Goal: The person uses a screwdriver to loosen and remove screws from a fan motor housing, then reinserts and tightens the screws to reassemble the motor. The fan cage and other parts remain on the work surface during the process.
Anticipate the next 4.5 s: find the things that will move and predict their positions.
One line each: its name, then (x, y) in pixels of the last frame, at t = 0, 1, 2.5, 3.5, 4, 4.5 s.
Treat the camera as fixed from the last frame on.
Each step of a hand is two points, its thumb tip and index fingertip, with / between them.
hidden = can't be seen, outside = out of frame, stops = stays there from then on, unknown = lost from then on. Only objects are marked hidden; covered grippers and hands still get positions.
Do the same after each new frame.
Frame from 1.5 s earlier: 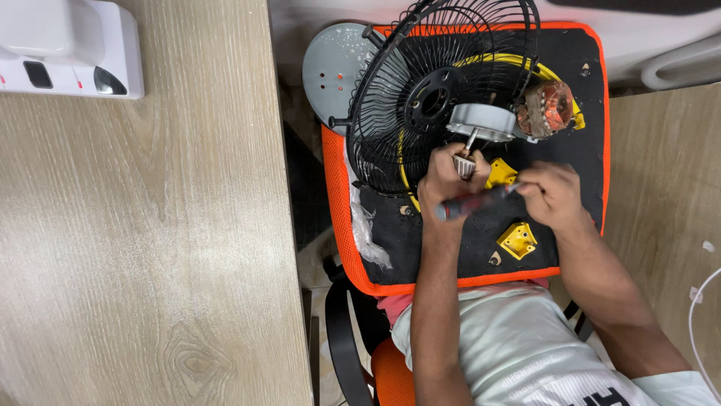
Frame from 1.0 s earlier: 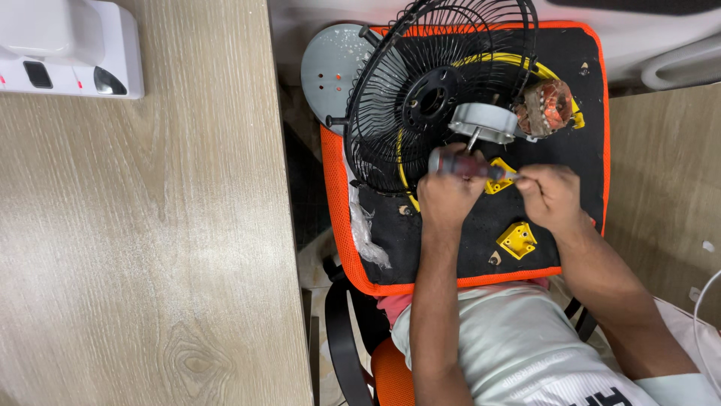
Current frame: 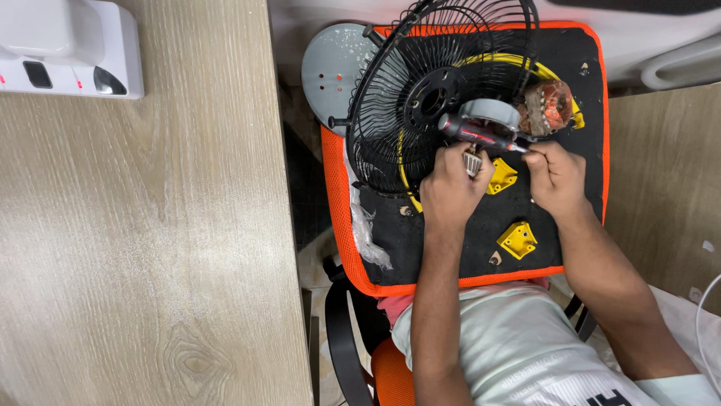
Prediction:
red and black screwdriver: (484, 136) (480, 139) (492, 138) (484, 188) (490, 193) (491, 190)
right hand: (526, 164)/(529, 165) (513, 158)/(513, 152) (519, 154)/(523, 156) (509, 188)/(511, 185) (516, 191)/(515, 186) (517, 174)/(517, 174)

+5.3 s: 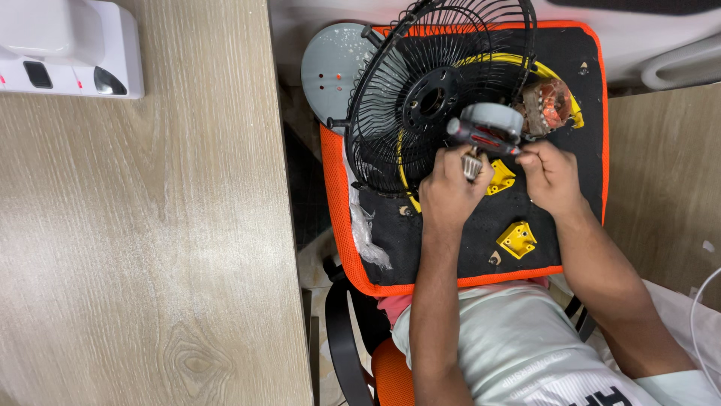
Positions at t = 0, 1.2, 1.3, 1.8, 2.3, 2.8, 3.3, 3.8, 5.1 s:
red and black screwdriver: (488, 140) (493, 108) stops
gray motor housing with rotor shaft: (491, 121) (511, 149) (516, 155) (531, 177) (526, 168) stops
left hand: (482, 156)/(464, 150) (487, 170)/(478, 159) (492, 174)/(482, 162) (501, 186)/(491, 181) (497, 179)/(487, 172) stops
right hand: (515, 161)/(518, 161) (513, 161)/(515, 150) (510, 168)/(517, 150) (553, 201)/(524, 141) (549, 203)/(551, 147) (545, 195)/(542, 144) (539, 187)/(532, 142) (523, 182)/(527, 135) (522, 194)/(528, 148)

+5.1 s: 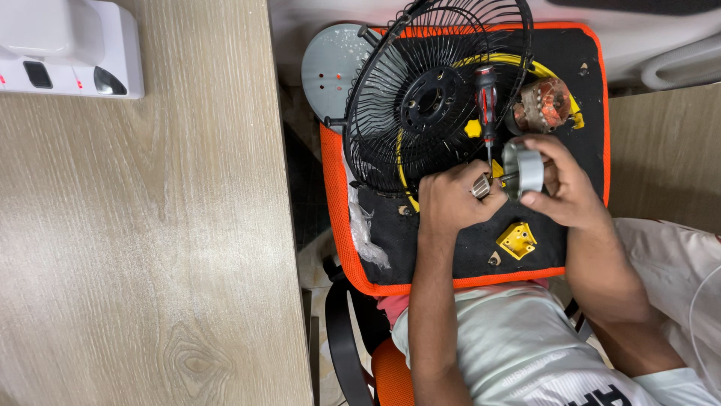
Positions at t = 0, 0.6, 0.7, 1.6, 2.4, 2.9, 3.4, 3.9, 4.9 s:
gray motor housing with rotor shaft: (523, 171) (522, 170) (522, 164) (522, 158) (510, 163) (511, 170) (511, 168) (504, 184) (498, 188)
black wire fan cage: (429, 100) (429, 100) (429, 100) (429, 100) (413, 108) (414, 108) (414, 108) (423, 114) (428, 116)
left hand: (500, 181)/(486, 174) (497, 179)/(487, 170) (498, 176)/(484, 169) (485, 152)/(481, 148) (480, 164)/(477, 152) (483, 169)/(481, 158) (474, 166)/(473, 157) (485, 174)/(480, 162) (487, 171)/(482, 164)
right hand: (521, 194)/(527, 148) (533, 206)/(542, 153) (528, 197)/(529, 134) (534, 180)/(536, 128) (495, 194)/(509, 140) (491, 201)/(516, 153) (538, 179)/(517, 136) (522, 200)/(510, 150) (527, 201)/(504, 153)

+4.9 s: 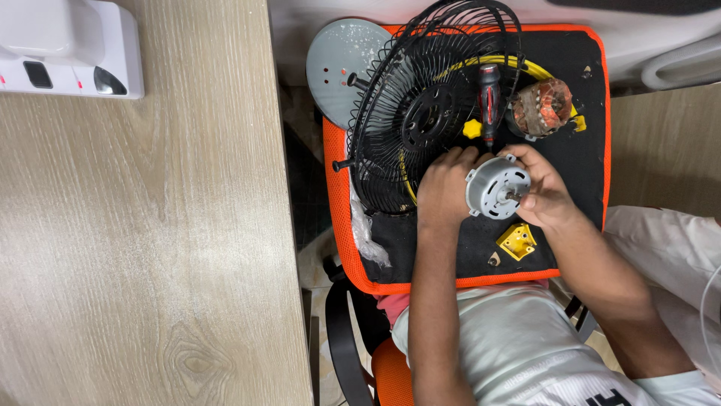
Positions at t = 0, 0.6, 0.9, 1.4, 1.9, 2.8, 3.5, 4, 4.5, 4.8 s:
gray motor housing with rotor shaft: (498, 188) (496, 192) (498, 190) (498, 196) (501, 196) (497, 183) (503, 169) (517, 177) (507, 167) (509, 167)
black wire fan cage: (428, 116) (425, 117) (425, 117) (425, 117) (425, 117) (425, 117) (425, 117) (425, 117) (405, 117) (409, 119)
left hand: (487, 171)/(482, 164) (490, 178)/(484, 169) (488, 170)/(481, 166) (487, 176)/(486, 167) (493, 180)/(491, 170) (486, 170)/(481, 159) (496, 186)/(486, 140) (515, 183)/(488, 128) (507, 158)/(498, 137) (508, 157)/(498, 136)
right hand: (527, 201)/(504, 153) (533, 209)/(510, 156) (526, 202)/(504, 155) (533, 181)/(505, 159) (524, 191)/(515, 164) (528, 181)/(525, 141) (495, 204)/(518, 151) (495, 210)/(531, 159) (489, 204)/(516, 152) (490, 202)/(519, 149)

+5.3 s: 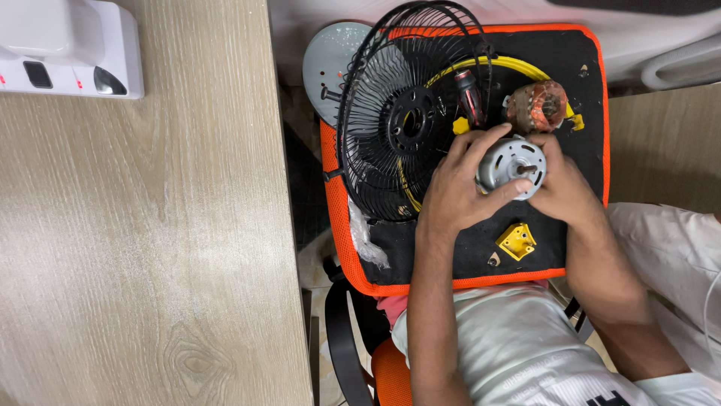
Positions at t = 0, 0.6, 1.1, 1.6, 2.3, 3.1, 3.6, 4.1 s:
red and black screwdriver: (472, 99) (488, 95) (525, 117) (592, 103) (505, 128) (639, 101) (505, 132) (503, 159)
gray motor housing with rotor shaft: (513, 168) (490, 150) (491, 148) (489, 151) (492, 159) (493, 158) (493, 160) (489, 156)
left hand: (530, 188)/(506, 126) (517, 178)/(469, 119) (518, 176)/(469, 121) (515, 174)/(466, 126) (516, 183)/(473, 133) (516, 184)/(475, 129) stops
right hand: (522, 176)/(528, 144) (522, 159)/(516, 153) (568, 154)/(555, 166) (597, 141)/(569, 162) (556, 146)/(543, 161) (627, 147)/(593, 155) (554, 151)/(539, 165) (553, 160)/(551, 168)

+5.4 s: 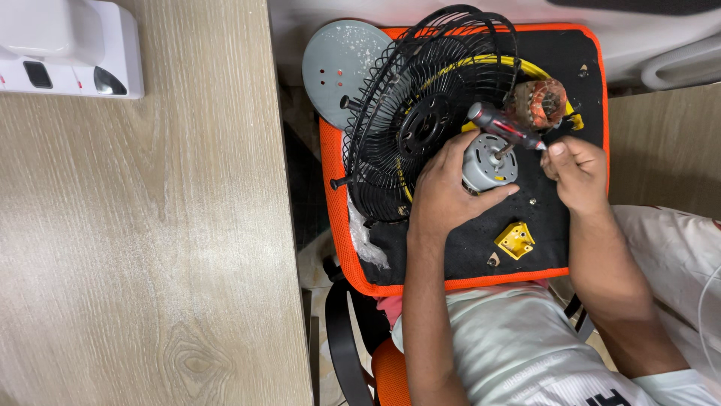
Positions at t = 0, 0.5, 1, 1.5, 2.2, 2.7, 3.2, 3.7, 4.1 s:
red and black screwdriver: (509, 129) (576, 115) (572, 170) (516, 171) (613, 189) (674, 142) (607, 113) (555, 193) (518, 182)
left hand: (516, 190)/(476, 130) (521, 204)/(490, 135) (519, 197)/(484, 127) (517, 194)/(479, 125) stops
right hand: (558, 146)/(549, 164) (604, 152)/(580, 166) (608, 177)/(581, 180) (574, 166)/(561, 179) (597, 148)/(581, 180) (621, 124)/(601, 165) (626, 126)/(600, 165) (607, 163)/(582, 181) (582, 148)/(579, 173)

